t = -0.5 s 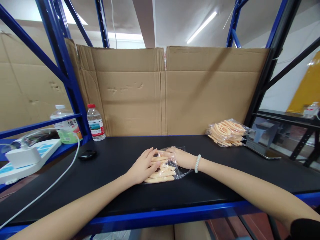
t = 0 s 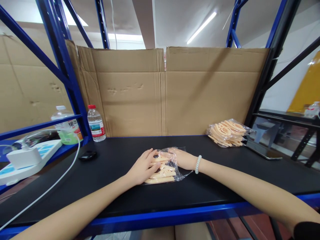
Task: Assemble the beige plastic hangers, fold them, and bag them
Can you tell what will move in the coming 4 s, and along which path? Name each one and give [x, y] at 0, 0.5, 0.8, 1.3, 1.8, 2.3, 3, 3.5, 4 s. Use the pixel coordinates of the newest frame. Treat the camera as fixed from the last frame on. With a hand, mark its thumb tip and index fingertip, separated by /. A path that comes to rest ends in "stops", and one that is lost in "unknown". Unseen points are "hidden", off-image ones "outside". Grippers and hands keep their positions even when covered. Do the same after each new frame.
beige folding plastic hanger: [161, 157] [163, 156] [167, 156] [174, 153] [186, 153] [189, 152] [172, 139] stops
right hand: [168, 158]/[158, 155] [173, 158]/[164, 153] [181, 156]/[171, 152] [184, 150]/[176, 148] [196, 150]/[191, 146] [199, 146]/[196, 146] [178, 136]/[177, 137] [182, 164]/[178, 167] [173, 173]/[160, 162]

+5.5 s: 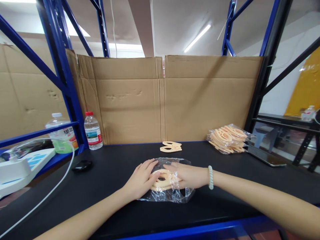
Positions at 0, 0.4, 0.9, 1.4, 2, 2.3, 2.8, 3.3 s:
clear plastic bag: [167, 181] [169, 180] [169, 180] [169, 180] [171, 180] [169, 180] [162, 176] [136, 159]
beige folding plastic hanger: [164, 181] [168, 179] [171, 178] [171, 180] [172, 180] [181, 172] [189, 157] [182, 137]
right hand: [172, 190]/[162, 171] [178, 185]/[167, 177] [185, 176]/[167, 172] [182, 178]/[175, 172] [183, 175]/[178, 169] [197, 164]/[191, 160] [208, 156]/[203, 151] [195, 133]/[192, 131]

